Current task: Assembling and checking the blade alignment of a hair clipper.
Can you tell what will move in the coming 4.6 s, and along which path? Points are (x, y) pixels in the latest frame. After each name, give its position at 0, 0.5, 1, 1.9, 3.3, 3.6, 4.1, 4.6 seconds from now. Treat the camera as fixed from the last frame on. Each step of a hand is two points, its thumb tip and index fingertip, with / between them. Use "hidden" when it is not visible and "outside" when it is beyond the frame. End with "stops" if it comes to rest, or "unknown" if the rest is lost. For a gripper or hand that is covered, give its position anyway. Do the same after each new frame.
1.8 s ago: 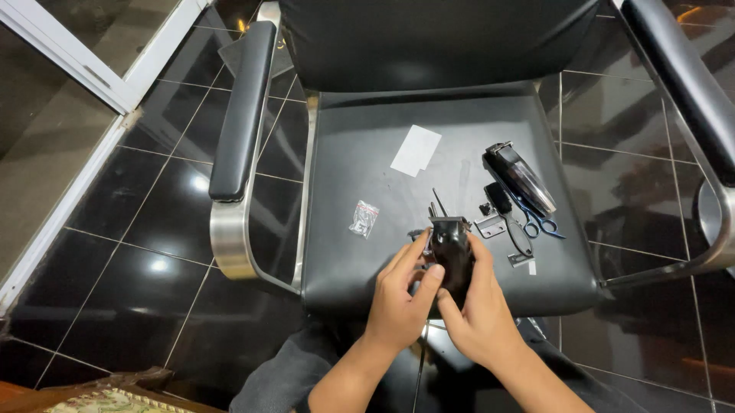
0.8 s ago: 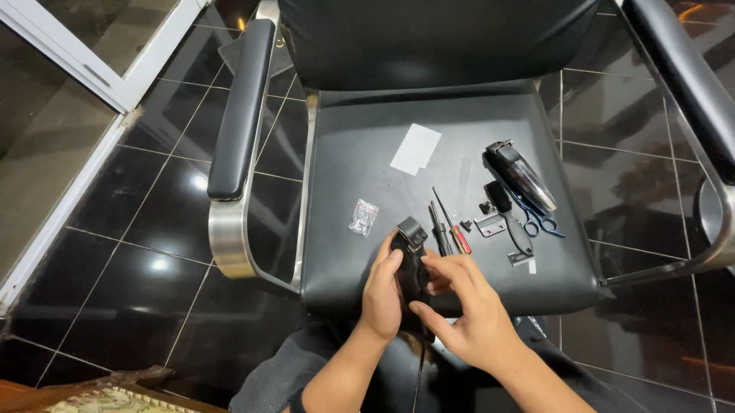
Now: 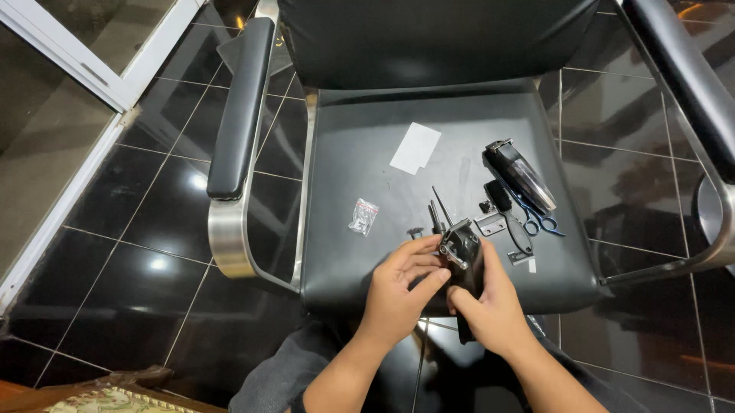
black hair clipper with side lever: (465, 273) (463, 278) (461, 284) (476, 299) stops
dark outer clipper blade: (458, 227) (453, 231) (451, 229) (456, 246) stops
left hand: (447, 275)/(441, 239) (447, 275)/(440, 242) (443, 273)/(438, 240) (456, 290)/(449, 251) stops
right hand: (454, 289)/(462, 238) (457, 298)/(455, 243) (455, 311)/(444, 248) (475, 277)/(445, 265) (474, 280)/(446, 255) (471, 283)/(444, 254) (482, 267)/(443, 259) (491, 268)/(448, 248)

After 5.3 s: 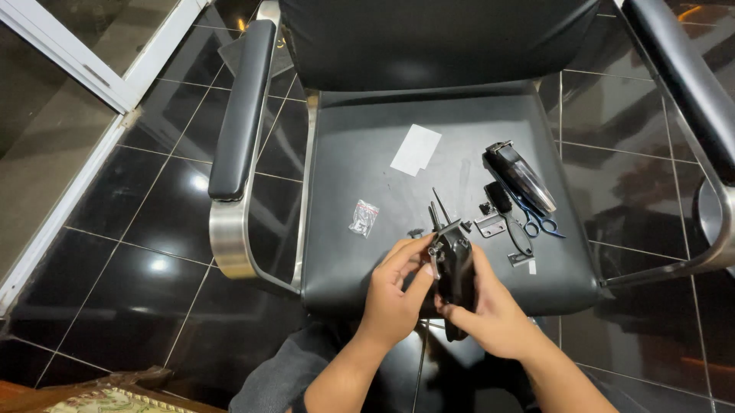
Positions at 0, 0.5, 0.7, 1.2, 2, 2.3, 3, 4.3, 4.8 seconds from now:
black hair clipper with side lever: (455, 278) (449, 266) (421, 273) (392, 285) (423, 307) (422, 307) (418, 287) (410, 273) (408, 265)
black-handled screwdriver: (434, 218) (434, 218) (434, 218) (442, 235) (484, 225) (511, 252) (489, 270) (474, 264) (469, 256)
dark outer clipper blade: (448, 227) (445, 220) (415, 233) (383, 227) (436, 256) (438, 261) (434, 260) (424, 255) (419, 250)
left hand: (431, 265)/(436, 237) (427, 272)/(438, 247) (431, 262)/(428, 241) (397, 236)/(397, 236) (442, 268)/(442, 261) (451, 276)/(447, 265) (442, 274)/(429, 254) (430, 267)/(416, 253) (428, 262)/(413, 254)
right hand: (446, 311)/(446, 247) (435, 298)/(454, 229) (433, 312)/(434, 242) (439, 263)/(452, 245) (517, 233)/(514, 221) (552, 247)/(539, 240) (509, 260)/(510, 264) (488, 259)/(486, 250) (479, 258)/(478, 252)

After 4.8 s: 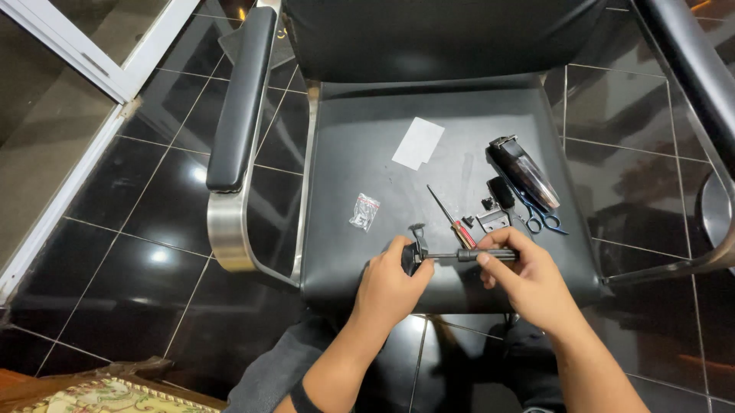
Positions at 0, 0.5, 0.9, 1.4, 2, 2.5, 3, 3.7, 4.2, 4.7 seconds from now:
black hair clipper with side lever: (409, 263) (407, 256) (406, 258) (406, 260) (413, 263) (417, 268) (399, 276) (397, 287) stops
black-handled screwdriver: (473, 255) (471, 254) (470, 256) (472, 258) (467, 271) (462, 274) (457, 258) (471, 263) (463, 277) (452, 267)
right hand: (480, 256)/(480, 251) (481, 248)/(476, 250) (475, 254)/(473, 253) (472, 266)/(473, 253) (457, 279)/(453, 260) (446, 275)/(439, 259) (461, 260)/(455, 243) (460, 265)/(465, 259) (458, 283)/(445, 266) (453, 270)/(437, 247)

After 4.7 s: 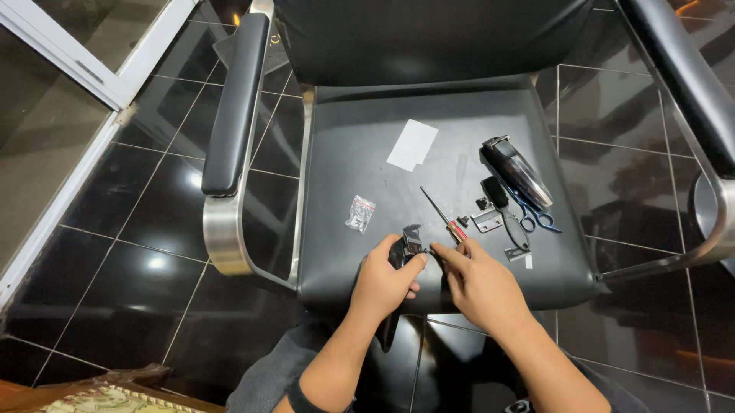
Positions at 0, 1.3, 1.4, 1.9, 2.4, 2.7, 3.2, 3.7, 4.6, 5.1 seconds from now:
black hair clipper with side lever: (396, 287) (409, 268) (409, 268) (412, 268) (414, 271) (416, 273) (413, 271) (413, 270) (410, 269) (403, 283)
black-handled screwdriver: (450, 266) (474, 275) (473, 275) (475, 276) (478, 277) (480, 278) (478, 274) (478, 276) (481, 269) (481, 261)
dark outer clipper blade: (412, 243) (427, 251) (428, 251) (430, 256) (433, 260) (434, 262) (430, 258) (429, 258) (426, 253) (424, 251)
left hand: (424, 256)/(413, 244) (433, 265)/(423, 243) (433, 264)/(423, 241) (433, 267)/(424, 243) (434, 271)/(429, 249) (439, 273)/(430, 248) (433, 268)/(424, 248) (435, 267)/(424, 248) (436, 266)/(423, 251) (429, 258)/(427, 253)
right hand: (450, 269)/(435, 246) (456, 279)/(445, 258) (456, 279)/(446, 259) (459, 283)/(448, 263) (464, 281)/(458, 275) (461, 278)/(464, 291) (462, 274)/(457, 265) (462, 283)/(459, 269) (476, 265)/(487, 271) (471, 260)/(485, 251)

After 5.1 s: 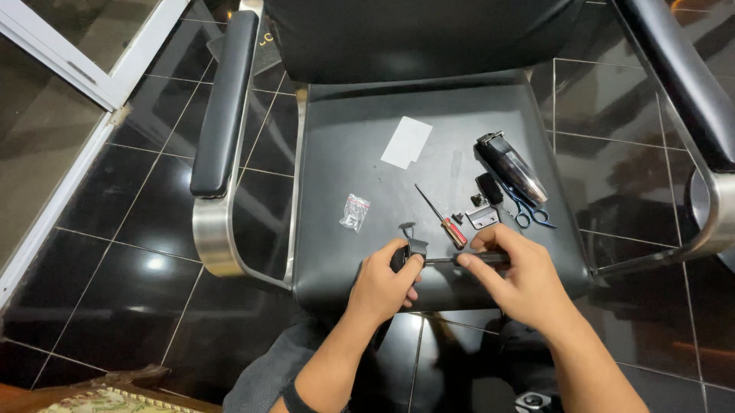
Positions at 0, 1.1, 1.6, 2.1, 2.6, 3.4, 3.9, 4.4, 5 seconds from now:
black hair clipper with side lever: (396, 282) (394, 293) (394, 294) (394, 295) (395, 295) (406, 299) (405, 298) (400, 294) (416, 300)
black-handled screwdriver: (473, 259) (471, 255) (470, 256) (466, 248) (467, 247) (447, 259) (452, 251) (449, 240) (470, 238)
left hand: (421, 257)/(420, 252) (419, 255)/(419, 265) (416, 251)/(418, 266) (412, 244)/(418, 257) (409, 243)/(418, 253) (418, 249)/(430, 256) (416, 248)/(431, 255) (408, 242)/(418, 250) (431, 254)/(441, 256)
right hand: (462, 259)/(477, 249) (474, 260)/(480, 237) (477, 253)/(479, 243) (468, 254)/(471, 239) (469, 244)/(468, 245) (432, 266)/(434, 250) (433, 261)/(435, 257) (443, 248)/(450, 235) (447, 251)/(449, 252)

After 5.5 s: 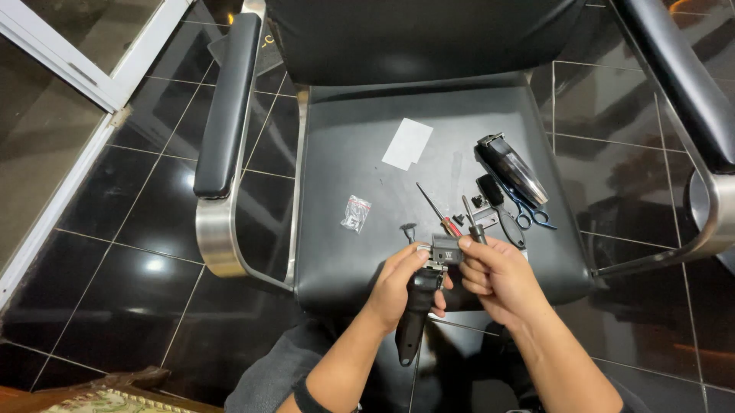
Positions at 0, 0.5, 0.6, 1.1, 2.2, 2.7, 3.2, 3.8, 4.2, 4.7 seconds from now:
black hair clipper with side lever: (418, 301) (412, 299) (409, 298) (378, 280) (396, 293) (417, 306) (429, 314) (434, 315) (430, 309) (421, 298)
black-handled screwdriver: (477, 231) (493, 240) (486, 240) (441, 266) (485, 240) (468, 233) stops
silver inner cutter blade: (423, 249) (420, 250) (415, 249) (371, 225) (393, 239) (421, 257) (439, 271) (447, 271) (454, 261) (445, 266)
left hand: (422, 250)/(442, 258) (409, 247)/(433, 254) (405, 246)/(430, 251) (353, 225)/(389, 229) (381, 238)/(407, 246) (420, 260)/(436, 261) (451, 286)/(453, 274) (454, 285)/(458, 276) (449, 279)/(449, 265) (443, 270)/(429, 252)
right hand: (467, 239)/(483, 258) (475, 245)/(481, 253) (468, 244)/(474, 250) (441, 273)/(444, 261) (490, 249)/(499, 242) (472, 252)/(484, 239) (461, 269)/(456, 268) (462, 267)/(458, 273) (471, 257)/(465, 263) (459, 266)/(457, 277)

